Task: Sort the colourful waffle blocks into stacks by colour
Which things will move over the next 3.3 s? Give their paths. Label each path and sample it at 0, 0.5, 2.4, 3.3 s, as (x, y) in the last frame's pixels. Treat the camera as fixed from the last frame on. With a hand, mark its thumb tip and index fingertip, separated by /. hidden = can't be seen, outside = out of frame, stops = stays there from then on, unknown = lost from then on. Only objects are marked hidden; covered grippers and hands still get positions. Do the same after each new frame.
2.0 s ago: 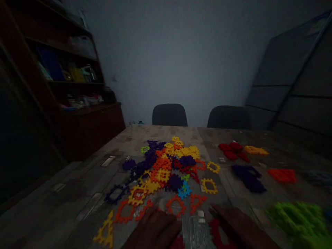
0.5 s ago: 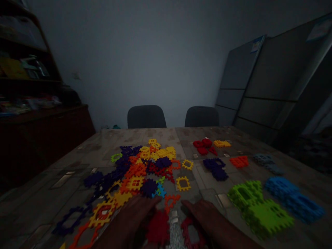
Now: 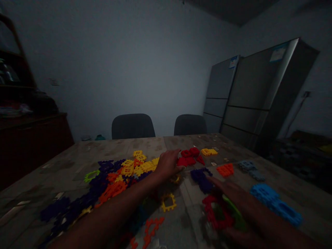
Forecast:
red solid square waffle block: (180, 162) (192, 159) hidden hidden
red square block with arch opening: (217, 211) (221, 164) (186, 152) (186, 152)
left hand: (183, 166)/(181, 153) (195, 160)/(192, 153) (186, 151)/(185, 152) (182, 150)/(181, 151)
right hand: (220, 221)/(205, 179) (220, 166)/(211, 146) (185, 155)/(180, 148) (185, 152)/(182, 148)

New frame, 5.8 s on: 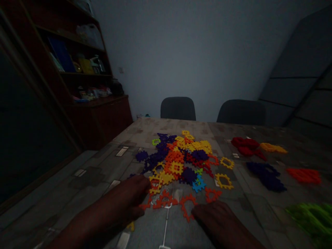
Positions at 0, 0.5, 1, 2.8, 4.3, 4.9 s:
orange square block with arch opening: (145, 203) (153, 210) (180, 247) (199, 234) (199, 234) (200, 228)
orange square block with arch opening: (189, 207) (189, 216) (199, 227) (199, 232) hidden hidden
orange triangular waffle block: (212, 195) (212, 195) (212, 195) (213, 202) (162, 217) (175, 224)
orange triangular waffle block: (165, 201) (165, 201) (165, 201) hidden (165, 218) hidden
left hand: (138, 209)/(146, 200) (144, 222)/(165, 190) outside/(201, 240) unknown
right hand: (202, 234)/(189, 211) (201, 227)/(190, 218) (206, 245)/(205, 239) (219, 204)/(207, 189) (186, 217)/(169, 188) (205, 242)/(188, 201)

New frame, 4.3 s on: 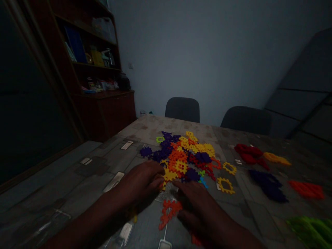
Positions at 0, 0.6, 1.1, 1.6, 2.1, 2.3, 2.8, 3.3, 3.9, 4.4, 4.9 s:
orange square block with arch opening: (197, 239) (200, 228) (211, 220) stops
orange triangular waffle block: (170, 211) (184, 219) (184, 219) (184, 219) (184, 219) (184, 219) (184, 219) (186, 214) (185, 217) (185, 212) (179, 217)
orange triangular waffle block: (161, 184) (161, 184) (160, 182) (159, 180) (166, 184) (171, 196) (173, 200) (176, 215) hidden hidden hidden
left hand: (161, 181)/(163, 181) (169, 224)/(177, 215) (162, 193)/(165, 186) (155, 178)/(158, 178) (161, 188)/(162, 189) (168, 188)/(164, 197) (174, 194)/(167, 200) (179, 233)/(179, 205) (178, 230)/(181, 211) (177, 222)/(181, 208) (165, 248)/(181, 197)
right hand: (187, 216)/(172, 185) (203, 242)/(189, 201) (212, 232)/(202, 197) (212, 229)/(201, 199) (215, 229)/(203, 198) (214, 229)/(202, 197) (214, 228)/(203, 199) (215, 231)/(203, 200) (214, 240)/(202, 201) (215, 237)/(198, 200) (214, 217)/(205, 193)

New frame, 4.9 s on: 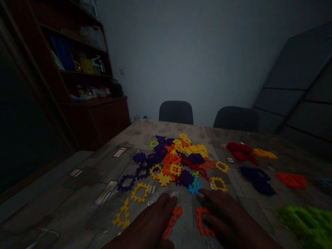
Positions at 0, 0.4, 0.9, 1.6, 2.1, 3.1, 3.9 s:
yellow four-pane window block: (175, 169) (175, 169) (175, 169) (181, 164) (187, 166) stops
left hand: outside/(176, 200) outside/(176, 203) outside/(181, 207) outside/(182, 206) outside/(182, 206) outside/(174, 198) (168, 235)/(178, 203)
right hand: (208, 216)/(199, 193) (217, 231)/(204, 193) (209, 223)/(195, 193) (183, 169)/(183, 168) (199, 164)/(192, 163) (207, 214)/(201, 185) (215, 243)/(199, 200)

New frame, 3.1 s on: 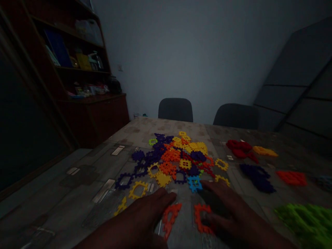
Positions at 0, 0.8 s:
left hand: outside/(172, 196) (166, 234)/(177, 202)
right hand: (206, 213)/(200, 184) (214, 241)/(198, 199)

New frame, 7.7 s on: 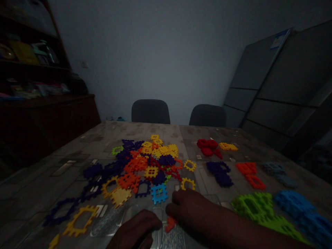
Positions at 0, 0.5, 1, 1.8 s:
orange triangular waffle block: (171, 223) (175, 219) stops
right hand: (175, 218)/(174, 217) (184, 226)/(178, 199) (183, 228)/(177, 206) (169, 233)/(174, 208)

